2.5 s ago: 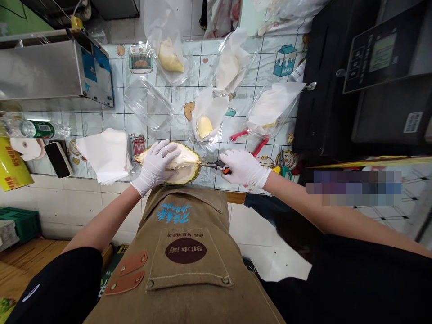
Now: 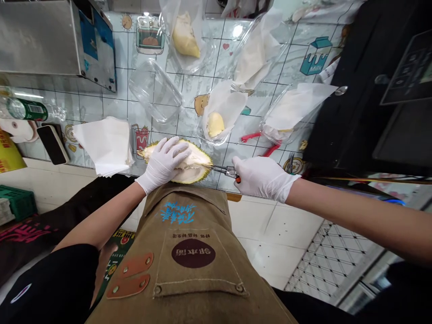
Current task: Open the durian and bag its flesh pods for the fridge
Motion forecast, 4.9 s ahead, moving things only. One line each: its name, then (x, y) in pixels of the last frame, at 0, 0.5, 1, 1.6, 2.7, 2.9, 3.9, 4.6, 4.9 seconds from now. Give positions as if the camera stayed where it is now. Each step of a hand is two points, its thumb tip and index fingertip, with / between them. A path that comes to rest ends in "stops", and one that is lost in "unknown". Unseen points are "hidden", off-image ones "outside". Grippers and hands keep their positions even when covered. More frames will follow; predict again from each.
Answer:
spiky durian section with long husk: (182, 162) (182, 162) (183, 162) (182, 163) (180, 168) (180, 168) (179, 175) (189, 183) (183, 191)
orange and black pliers: (228, 171) (227, 171) (224, 169) (225, 168) (224, 166) (225, 167) (238, 160) (243, 177) (243, 177)
left hand: (181, 166)/(190, 152) (181, 165)/(190, 152) (184, 165)/(192, 152) (181, 165)/(191, 153) (193, 164)/(201, 149) (193, 165)/(199, 151) (184, 169)/(183, 159) (183, 186)/(178, 179) (179, 194)/(171, 192)
right hand: (238, 178)/(238, 169) (238, 179)/(238, 169) (235, 182)/(234, 170) (244, 187)/(238, 178) (245, 177)/(236, 169) (245, 177)/(235, 170) (242, 169)/(245, 161) (192, 198)/(196, 184) (189, 207)/(189, 198)

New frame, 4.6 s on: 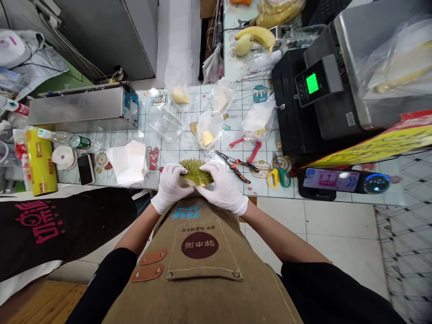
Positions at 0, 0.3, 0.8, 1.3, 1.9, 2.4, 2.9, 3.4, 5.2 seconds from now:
spiky durian section with long husk: (194, 174) (190, 180) (188, 182) (189, 183) (196, 181) (200, 180) (201, 180) (210, 177) (215, 171)
left hand: (189, 182)/(185, 173) (186, 189)/(180, 184) (188, 192)/(180, 186) (184, 194)/(174, 188) (182, 192)/(176, 185) (184, 190)/(178, 185) (180, 190)/(171, 185) (164, 187)/(152, 182) (153, 203)/(151, 203)
right hand: (197, 183)/(198, 170) (196, 190)/(194, 179) (197, 190)/(195, 186) (202, 191)/(202, 188) (210, 188)/(215, 184) (214, 188)/(222, 183) (218, 187)/(226, 180) (225, 181)/(235, 175) (232, 178)/(241, 163)

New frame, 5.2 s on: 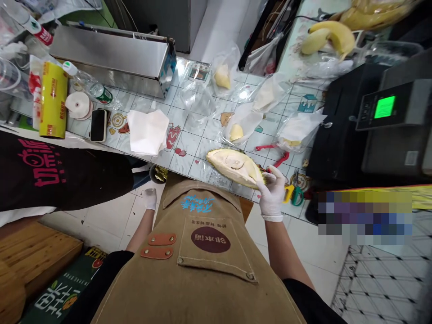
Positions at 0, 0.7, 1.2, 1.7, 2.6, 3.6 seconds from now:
spiky durian section with long husk: (235, 168) (233, 176) (232, 174) (224, 176) (227, 169) (240, 170)
white wrapping paper sheet: hidden hidden hidden (148, 131) (149, 129) (223, 157)
left hand: (158, 180)/(156, 180) (222, 179)/(227, 164) (218, 178)/(222, 164) (165, 148)/(161, 142) (157, 143)/(149, 149) (221, 191)/(215, 189)
right hand: (254, 180)/(267, 168) (240, 192)/(255, 180) (241, 190)/(255, 179) (237, 192)/(252, 180) (246, 178)/(258, 167) (247, 169)/(255, 161)

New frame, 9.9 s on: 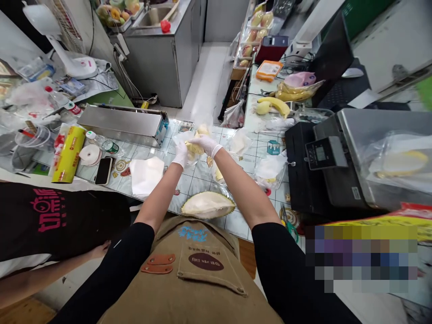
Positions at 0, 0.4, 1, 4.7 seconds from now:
white wrapping paper sheet: (146, 176) (146, 176) (144, 175) (199, 171)
yellow durian flesh pod: hidden (203, 150) (227, 188) (207, 173)
left hand: (184, 136)/(187, 139) (179, 138)/(175, 133) (136, 175)/(129, 173) (180, 142)/(177, 138)
right hand: (184, 142)/(191, 139) (190, 141)/(198, 139) (232, 175)/(227, 176) (201, 188)/(204, 163)

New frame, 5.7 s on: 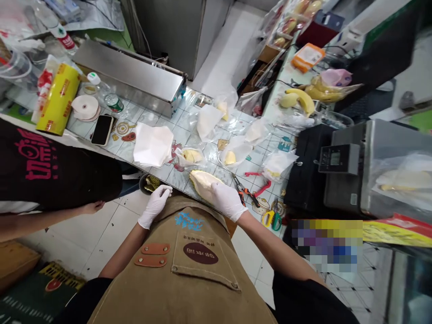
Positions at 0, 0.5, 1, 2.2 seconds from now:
spiky durian section with long husk: (206, 186) (135, 199) hidden hidden
left hand: (171, 190)/(170, 190) (121, 213)/(124, 214) (128, 227)/(130, 230) (141, 185)/(141, 187)
right hand: (212, 195)/(208, 193) (147, 204)/(144, 202) unknown

